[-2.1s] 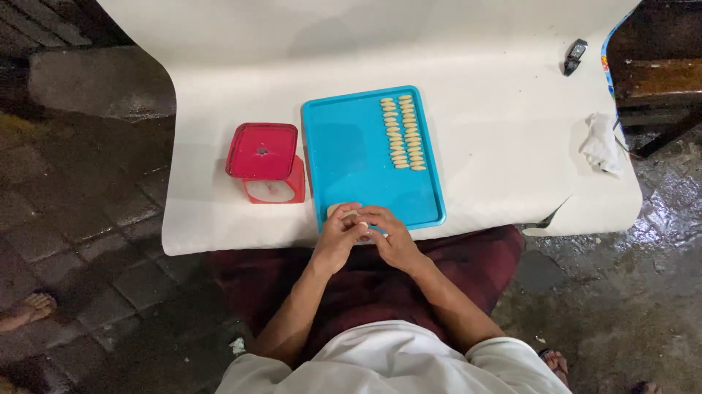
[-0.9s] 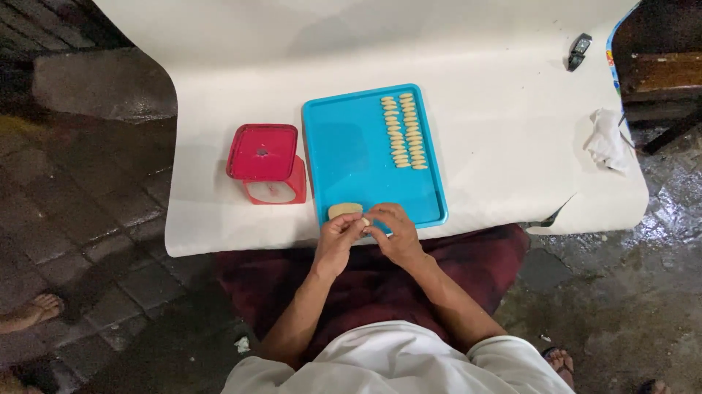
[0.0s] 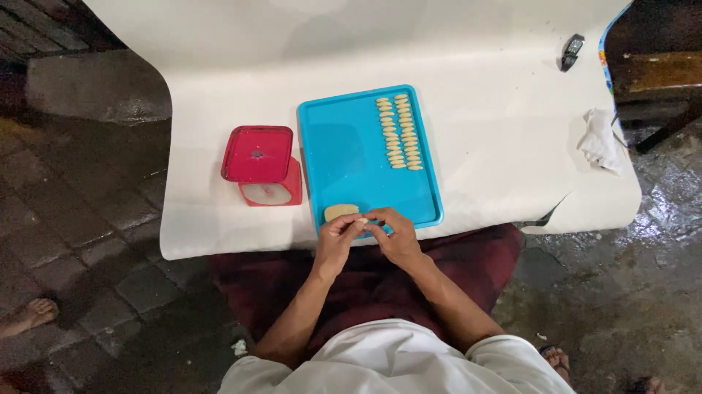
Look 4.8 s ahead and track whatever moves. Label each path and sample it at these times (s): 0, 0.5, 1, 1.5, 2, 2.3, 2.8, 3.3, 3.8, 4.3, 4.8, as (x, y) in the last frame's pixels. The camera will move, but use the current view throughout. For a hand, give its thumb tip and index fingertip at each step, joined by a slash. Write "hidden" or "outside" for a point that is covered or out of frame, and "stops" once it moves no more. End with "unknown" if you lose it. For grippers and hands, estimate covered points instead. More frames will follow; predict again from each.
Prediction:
small oval dough piece: (362, 221) (365, 225) (368, 228) (370, 228) (368, 226) (366, 227) (361, 225) (365, 224) (370, 223) (374, 210) (363, 189)
left hand: (361, 221)/(363, 216) (372, 230)/(367, 214) (370, 232)/(370, 216) (370, 234)/(372, 219) (365, 230)/(363, 220) (364, 225)/(360, 214) (362, 226)/(361, 207) (364, 224)/(363, 210) (369, 222)/(373, 211) (372, 214)/(374, 206) (367, 197)/(362, 177)
right hand: (365, 226)/(365, 216) (371, 225)/(375, 216) (368, 228)/(373, 213) (371, 229)/(375, 217) (372, 232)/(374, 218) (367, 230)/(364, 221) (366, 226)/(359, 219) (368, 224)/(361, 220) (375, 222)/(376, 219) (377, 211)/(379, 207) (370, 193)/(375, 184)

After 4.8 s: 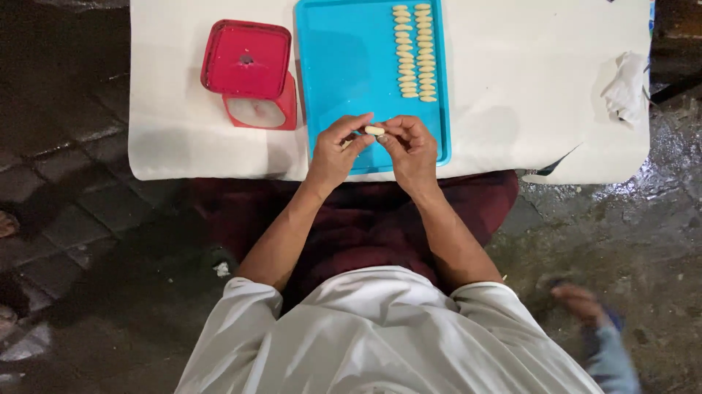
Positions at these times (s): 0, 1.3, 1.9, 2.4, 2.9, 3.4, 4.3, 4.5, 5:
small oval dough piece: (374, 130) (415, 91) (414, 89) (407, 97) stops
left hand: (374, 138)/(372, 114) (349, 152)/(347, 142) (347, 152)/(345, 143) (352, 144)/(351, 122) (355, 140)/(350, 119) (354, 133)/(351, 118) (361, 140)/(352, 116) (359, 134)/(354, 115) (369, 145)/(369, 119)
right hand: (379, 134)/(386, 124) (415, 101)/(415, 95) (415, 93)/(416, 93) (371, 141)/(370, 125) (359, 137)/(358, 126) (366, 140)/(366, 140) (362, 135)/(361, 131) (369, 136)/(367, 136) (371, 137)/(370, 135)

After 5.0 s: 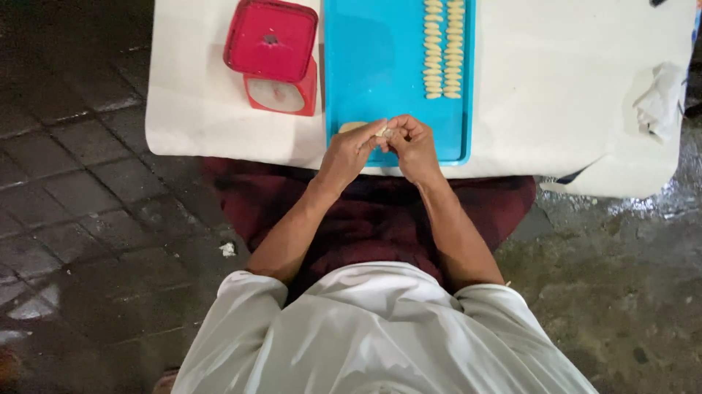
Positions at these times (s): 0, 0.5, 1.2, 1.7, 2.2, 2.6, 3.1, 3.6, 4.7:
small oval dough piece: (383, 132) (280, 63) (271, 47) (369, 145) (381, 171) (390, 180) (396, 177) (391, 161) (384, 169)
left hand: (384, 139)/(387, 112) (278, 63)/(277, 64) (281, 53)/(266, 46) (363, 147)/(368, 146) (383, 167)/(378, 162) (391, 173)/(385, 177) (391, 174)/(393, 171) (394, 163)/(383, 158) (375, 160)/(383, 171)
right hand: (386, 130)/(385, 128) (394, 128)/(388, 134) (422, 130)/(416, 131) (372, 165)/(375, 149) (380, 171)/(377, 162) (389, 178)/(380, 164) (395, 174)/(389, 169) (397, 169)/(385, 154) (389, 171)/(382, 161)

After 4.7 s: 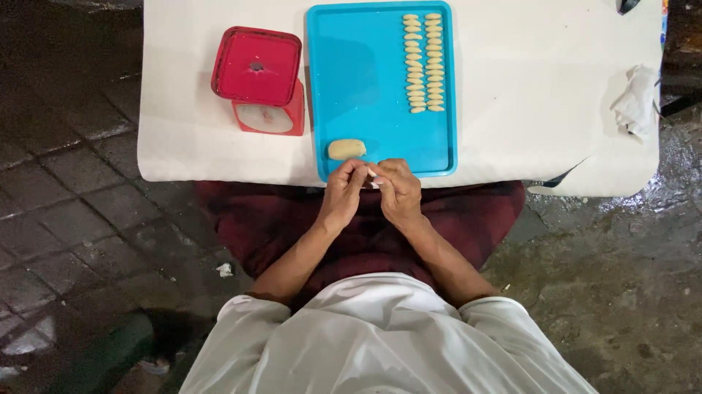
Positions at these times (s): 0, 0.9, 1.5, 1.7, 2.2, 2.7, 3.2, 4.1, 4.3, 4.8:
small oval dough piece: (372, 173) (372, 178) (382, 158) (380, 143) (381, 147) (380, 144) (384, 152) (375, 154) stops
left hand: (363, 164)/(372, 176) (369, 175)/(370, 187) (380, 164)/(381, 152) (376, 146)/(377, 134) (374, 147)/(378, 141) (376, 145)/(381, 134) (377, 145)/(379, 159) (376, 151)/(369, 152) (374, 151)/(379, 147) (367, 153)/(376, 153)
right hand: (377, 174)/(369, 165) (375, 180)/(371, 171) (386, 156)/(382, 161) (389, 146)/(394, 128) (385, 148)/(388, 143) (381, 149)/(373, 149) (381, 152)/(373, 146) (374, 159)/(373, 155) (379, 152)/(372, 154) (370, 158)/(375, 158)

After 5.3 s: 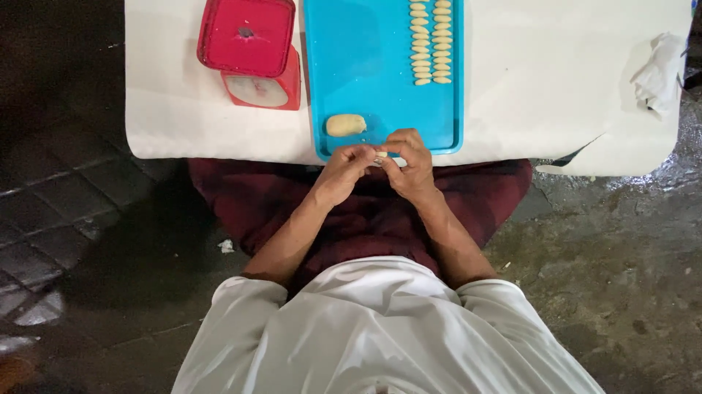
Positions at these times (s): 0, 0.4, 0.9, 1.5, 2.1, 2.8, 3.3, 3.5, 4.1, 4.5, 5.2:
left hand: (376, 146)/(371, 169) (373, 145)/(371, 133) (379, 155)/(379, 151) (373, 148)/(374, 147) (377, 155)/(382, 158) (379, 155)/(377, 136) stops
right hand: (376, 155)/(378, 147) (380, 151)/(375, 141) (375, 157)/(372, 143) (380, 152)/(377, 141) (373, 159)/(367, 145) (381, 148)/(383, 141) (379, 148)/(377, 144) (380, 146)/(377, 141) (384, 142)/(381, 138) (378, 147)/(382, 137) (378, 149)/(377, 142)

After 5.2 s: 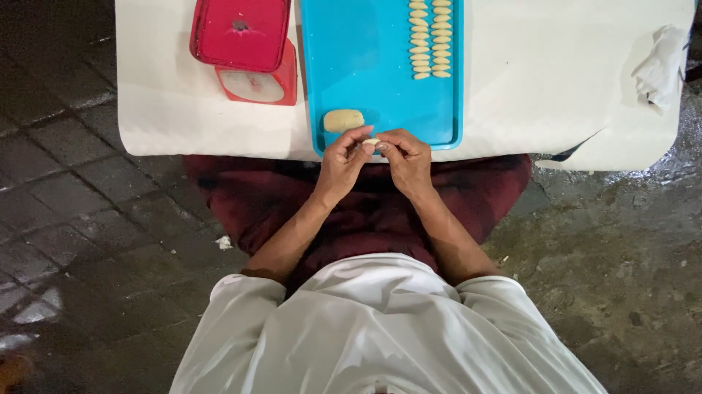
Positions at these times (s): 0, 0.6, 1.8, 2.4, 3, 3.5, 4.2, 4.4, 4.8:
small oval dough piece: (371, 141) (373, 142) (375, 141) (375, 137) (382, 137) (380, 139) (389, 146) (395, 139) (406, 139)
left hand: (371, 144)/(371, 130) (374, 145)/(375, 130) (369, 140)/(374, 133) (372, 136)/(381, 133) (377, 137)/(382, 131) (373, 137)/(375, 136) (370, 139)/(375, 132) (377, 149)/(376, 143) (387, 163)/(390, 131)
right hand: (378, 144)/(377, 137) (382, 140)/(383, 135) (377, 142)/(378, 131) (376, 139)/(377, 132) (383, 138)/(373, 125) (376, 140)/(372, 126) (384, 144)/(379, 122) (394, 138)/(385, 120) (405, 137)/(393, 118)

